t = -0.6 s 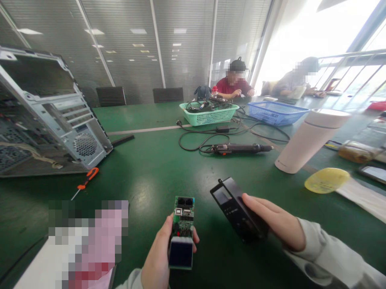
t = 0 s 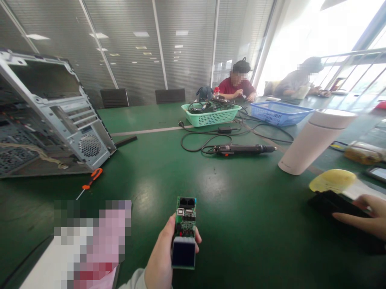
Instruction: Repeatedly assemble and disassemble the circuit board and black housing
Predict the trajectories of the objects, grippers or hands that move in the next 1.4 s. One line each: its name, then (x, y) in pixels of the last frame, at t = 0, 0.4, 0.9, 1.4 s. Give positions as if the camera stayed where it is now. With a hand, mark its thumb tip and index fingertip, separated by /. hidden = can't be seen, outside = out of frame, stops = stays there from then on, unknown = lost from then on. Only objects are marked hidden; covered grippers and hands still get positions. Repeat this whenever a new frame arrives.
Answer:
green circuit board with display: (185, 231) (184, 231) (197, 227) (213, 253)
left hand: (179, 213)/(195, 231) (179, 213)/(196, 222) (187, 224)/(192, 214) (219, 273)/(212, 234)

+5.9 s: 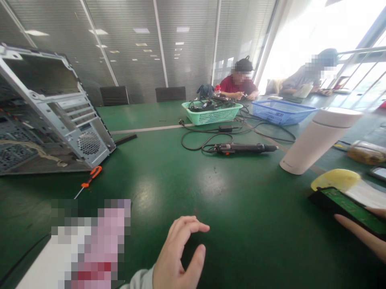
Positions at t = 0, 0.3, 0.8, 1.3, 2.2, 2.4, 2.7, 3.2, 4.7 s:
green circuit board with display: hidden hidden (225, 219) (212, 220) (237, 195) (229, 207) (216, 227) (218, 234) (185, 215)
black plastic housing: (291, 219) (264, 220) (228, 222) (215, 223) (238, 197) (226, 205) (219, 228) (222, 236) (231, 218)
left hand: (196, 245)/(208, 233) (196, 245)/(208, 232) (194, 241)/(193, 206) (191, 237)/(187, 208) (193, 241)/(197, 214) (190, 237)/(193, 209) (191, 234)/(195, 216) (194, 234)/(198, 225) (172, 211)/(189, 212)

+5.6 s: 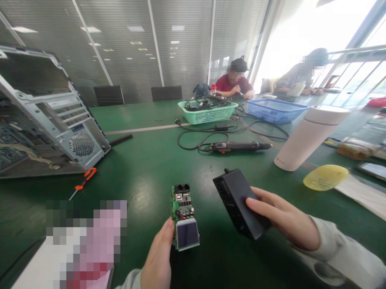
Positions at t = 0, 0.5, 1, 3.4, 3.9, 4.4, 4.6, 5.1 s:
green circuit board with display: (185, 217) (185, 217) (183, 215) hidden hidden hidden (255, 208) (211, 228)
black plastic housing: (241, 204) (331, 206) (329, 203) (329, 203) (288, 207) (263, 209) (256, 210) (214, 230)
left hand: (171, 213)/(188, 213) (171, 233)/(182, 217) (170, 222)/(179, 213) (189, 241)/(195, 219) (189, 241)/(197, 221) (189, 241)/(195, 220) (189, 239)/(188, 210) (193, 236)/(190, 208)
right hand: (239, 197)/(234, 202) (321, 204)/(335, 198) (287, 182)/(293, 173) unknown

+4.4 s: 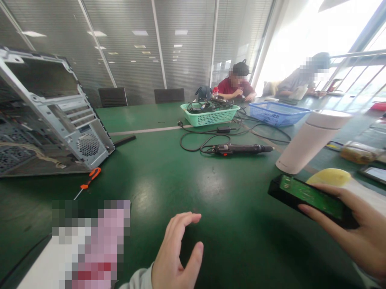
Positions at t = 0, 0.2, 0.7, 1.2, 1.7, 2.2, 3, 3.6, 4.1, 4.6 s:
green circuit board with display: hidden (257, 209) (214, 228) (217, 219) (219, 211) (221, 229) (215, 235) (189, 224) (182, 225) (183, 223)
black plastic housing: (265, 210) (258, 211) (216, 230) (228, 231) (223, 225) (224, 231) (243, 236) (229, 223) (236, 217) (235, 213)
left hand: (192, 241)/(198, 220) (192, 239)/(191, 210) (195, 235)/(193, 208) (179, 228)/(197, 218) (184, 226)/(189, 208) (196, 237)/(199, 221) (205, 253)/(203, 218) (173, 214)/(184, 217) (174, 210)/(192, 236) (174, 210)/(192, 233)

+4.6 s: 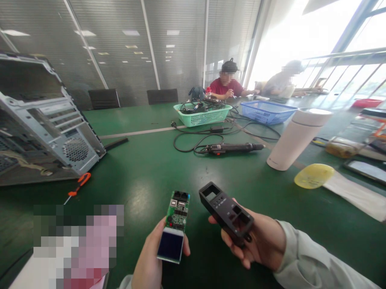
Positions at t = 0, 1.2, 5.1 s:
green circuit board with display: (175, 226) (187, 217) (303, 185)
black plastic housing: (226, 213) (304, 192) (299, 192)
left hand: (166, 214)/(185, 236) (181, 224)/(180, 210) (185, 242)/(190, 221)
right hand: (225, 201)/(210, 223) (284, 184)/(292, 177) (292, 194)/(292, 175)

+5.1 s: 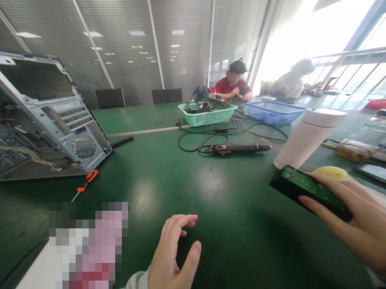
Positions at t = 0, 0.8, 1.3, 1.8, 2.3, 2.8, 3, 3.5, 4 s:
green circuit board with display: (314, 187) (205, 222) (212, 226) (219, 229) (219, 233) (216, 243) (215, 244) (191, 224) (187, 223)
black plastic housing: (309, 194) (217, 243) (228, 228) (223, 231) (224, 235) (231, 240) (232, 229) (231, 217) (238, 216)
left hand: (191, 240)/(196, 220) (189, 237)/(189, 212) (183, 229)/(191, 216) (195, 240)/(197, 219) (194, 240)/(198, 228) (207, 258)/(203, 220) (204, 254)/(203, 229) (179, 225)/(184, 219) (172, 217)/(190, 222)
right hand: (302, 197)/(302, 177) (215, 236)/(218, 235) (224, 204)/(224, 238) (228, 243)/(216, 216) (223, 248)/(218, 220) (218, 258)/(215, 229) (229, 241)/(217, 214) (230, 219)/(226, 197) (239, 195)/(230, 216)

